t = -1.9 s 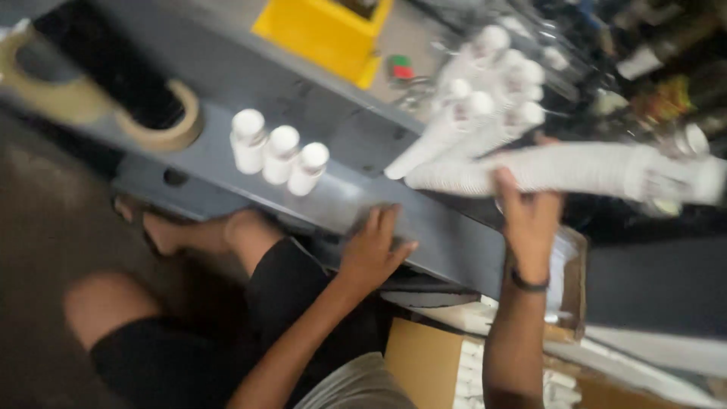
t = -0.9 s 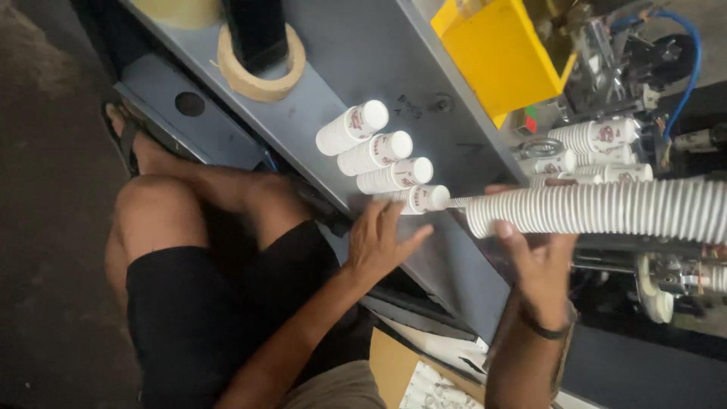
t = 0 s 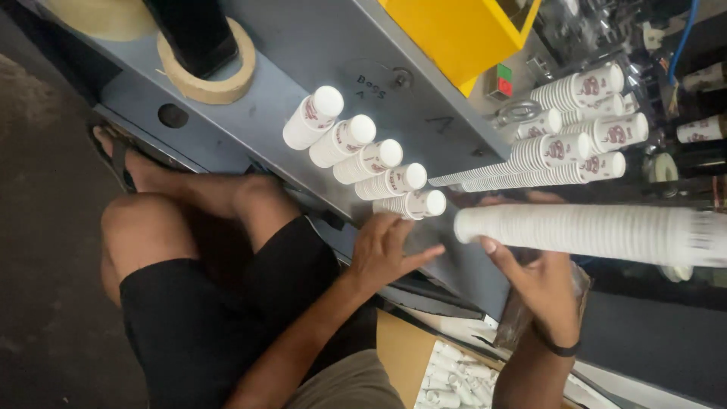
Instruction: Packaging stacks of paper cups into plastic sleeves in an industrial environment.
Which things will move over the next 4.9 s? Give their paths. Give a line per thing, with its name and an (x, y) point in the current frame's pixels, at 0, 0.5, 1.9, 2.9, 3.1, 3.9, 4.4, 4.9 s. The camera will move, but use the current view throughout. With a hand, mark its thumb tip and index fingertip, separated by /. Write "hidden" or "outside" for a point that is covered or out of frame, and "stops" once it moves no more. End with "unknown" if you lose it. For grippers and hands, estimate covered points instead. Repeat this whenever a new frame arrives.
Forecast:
long stack of paper cups: (585, 231) (526, 237) (623, 267) (537, 230) (540, 225) (633, 290) (624, 301) (531, 281)
left hand: (435, 246)/(408, 220) (439, 247)/(430, 224) (455, 266)/(447, 246) (454, 263)/(455, 241) (451, 265)/(456, 242) (452, 270)/(443, 244) (459, 270)/(447, 246) (466, 281)/(465, 261)
right hand: (487, 239)/(523, 197) (470, 251)/(494, 219) (523, 256)/(531, 229) (479, 227)/(486, 204) (480, 225)/(486, 204) (516, 273)/(523, 249) (518, 279)/(527, 254) (492, 292)/(509, 265)

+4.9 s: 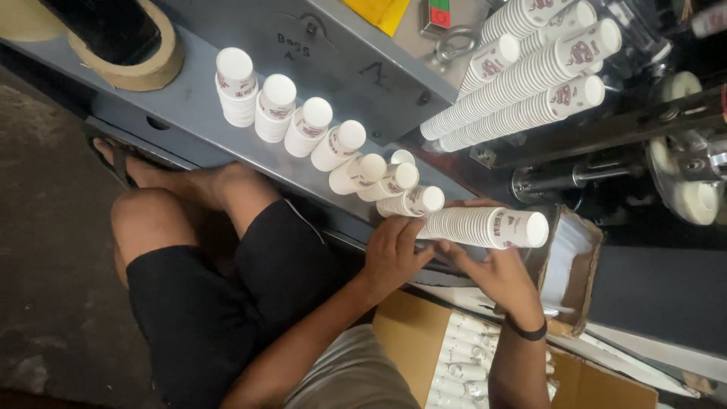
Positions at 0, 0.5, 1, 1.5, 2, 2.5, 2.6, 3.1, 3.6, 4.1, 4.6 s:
long stack of paper cups: (483, 227) (471, 242) (524, 214) (441, 170) (428, 173) (470, 180) (451, 172) stops
single paper cup: (402, 159) (402, 159) (402, 159) (402, 159) (414, 160) (422, 168) stops
left hand: (433, 242)/(421, 220) (448, 259)/(438, 238) (443, 264)/(433, 245) (307, 283)/(299, 267) (296, 280)/(288, 266) (293, 277)/(286, 262) (293, 277)/(285, 264) (292, 276)/(283, 265) (291, 274)/(281, 267) (288, 264)/(277, 258) (320, 266)/(309, 262)
right hand: (445, 246)/(456, 214) (462, 261)/(482, 223) (495, 224)/(537, 199) (447, 184)/(455, 153) (431, 186)/(432, 176) (464, 195)/(482, 167) (450, 191)/(460, 161) (484, 258)/(508, 225) (488, 199)/(524, 183) (540, 214)/(550, 206) (581, 268)/(585, 265)

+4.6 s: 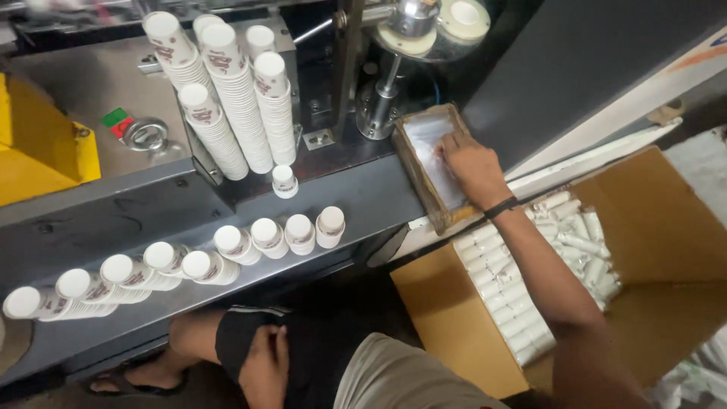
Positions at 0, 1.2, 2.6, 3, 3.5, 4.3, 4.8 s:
short stack of paper cups: (331, 226) (331, 226) (331, 226) (331, 226) (338, 230) (317, 369) hidden
bunch of clear plastic sleeves: (437, 159) (435, 266) (322, 395) (332, 353) (368, 238) (341, 345) (354, 317)
clear plastic sleeve: hidden hidden outside (263, 380) (317, 225) (308, 354) hidden
left hand: (277, 328)/(270, 333) (421, 240)/(429, 229) (288, 406)/outside (309, 357)/(319, 350) (337, 276)/(334, 254) (311, 342)/(299, 320) (326, 341)/(340, 324)
right hand: (444, 152)/(446, 147) (432, 252)/(424, 225) (300, 393)/(295, 381) (324, 352)/(315, 354) (375, 224)/(351, 212) (321, 367)/(303, 337) (358, 328)/(325, 293)

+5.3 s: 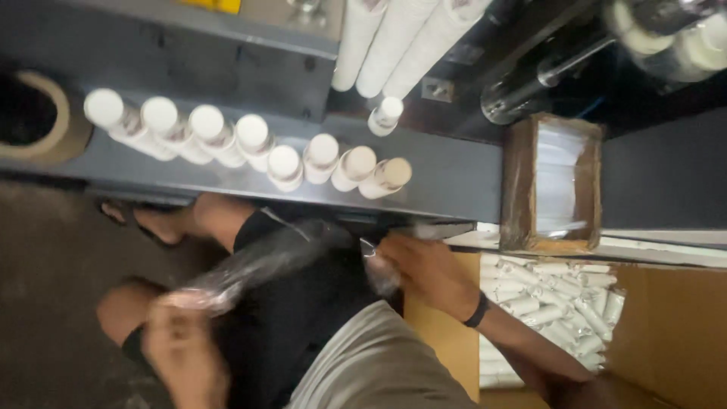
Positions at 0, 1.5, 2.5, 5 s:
short stack of paper cups: (353, 168) (353, 168) (353, 168) (400, 268)
short stack of paper cups: (385, 177) (414, 280) hidden hidden
bunch of clear plastic sleeves: (381, 270) hidden (346, 267) hidden
clear plastic sleeve: (267, 261) (404, 272) hidden hidden
left hand: (226, 296)/(234, 300) (354, 287)/(355, 260) (321, 269)/(333, 276) (409, 377)/(416, 340)
right hand: (374, 268)/(384, 262) (327, 334)/(323, 327) (384, 271)/(381, 237) (577, 175)/(581, 170)

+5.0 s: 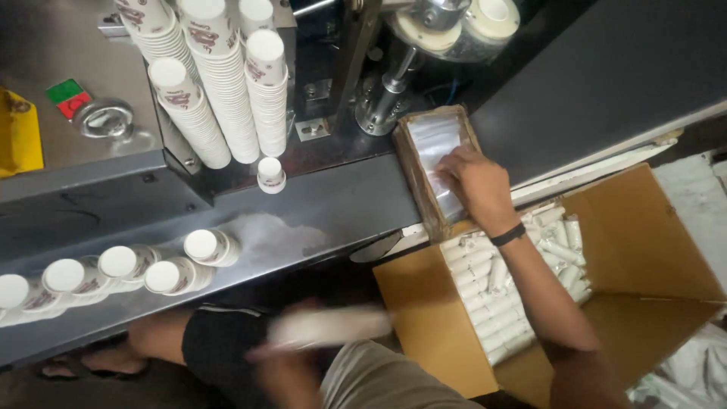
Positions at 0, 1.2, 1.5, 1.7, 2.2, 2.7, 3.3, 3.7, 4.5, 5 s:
short stack of paper cups: (211, 248) (211, 248) (211, 248) (211, 248) (211, 248) (211, 248) (194, 255) (246, 278) (269, 399) (234, 401)
bunch of clear plastic sleeves: (441, 159) (250, 364) outside outside (270, 350) outside (257, 257) (285, 330) (266, 338) (312, 285)
clear plastic sleeve: hidden hidden hidden hidden outside outside (157, 269) (230, 277) (253, 404) (219, 408)
left hand: outside/(376, 386) outside outside outside outside outside (206, 316)/(194, 296) (234, 340)/(230, 305) (262, 389)/(214, 343) (196, 376)/(205, 362)
right hand: (439, 173)/(440, 167) (263, 321)/(259, 313) outside outside (242, 365)/(241, 358) outside (198, 263)/(161, 247) (274, 335)/(260, 322) (244, 360)/(224, 348) (286, 291)/(265, 260)

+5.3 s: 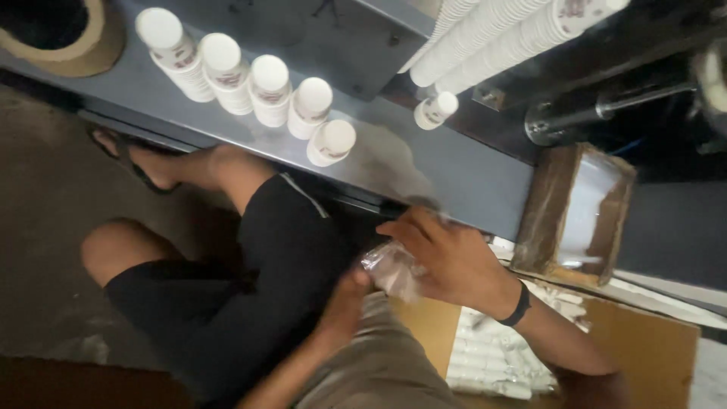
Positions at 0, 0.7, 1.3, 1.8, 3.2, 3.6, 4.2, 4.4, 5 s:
short stack of paper cups: (332, 142) (332, 142) (332, 142) (345, 159) (315, 311) (310, 281) hidden hidden hidden
bunch of clear plastic sleeves: (392, 270) (390, 252) (332, 277) hidden (362, 305) (438, 276) (338, 299) (380, 268) (335, 310)
clear plastic sleeve: hidden (266, 223) (260, 233) (315, 169) (312, 315) (311, 282) hidden hidden hidden
clear plastic sleeve: hidden hidden hidden hidden hidden hidden (309, 303) (236, 261) (273, 238)
left hand: (330, 253)/(357, 238) (214, 267)/(207, 270) (320, 262)/(328, 265) (332, 209)/(348, 187) (322, 293)/(316, 252) (288, 297)/(286, 278) (297, 282)/(295, 298) (188, 282)/(194, 285) (316, 268)/(330, 268)
right hand: (409, 269)/(383, 226) (365, 254)/(360, 218) (331, 275)/(327, 268) (370, 164)/(365, 140) (361, 282)/(329, 273) (430, 289)/(429, 234) (345, 307)/(342, 289) (372, 274)/(370, 253) (328, 277)/(330, 279)

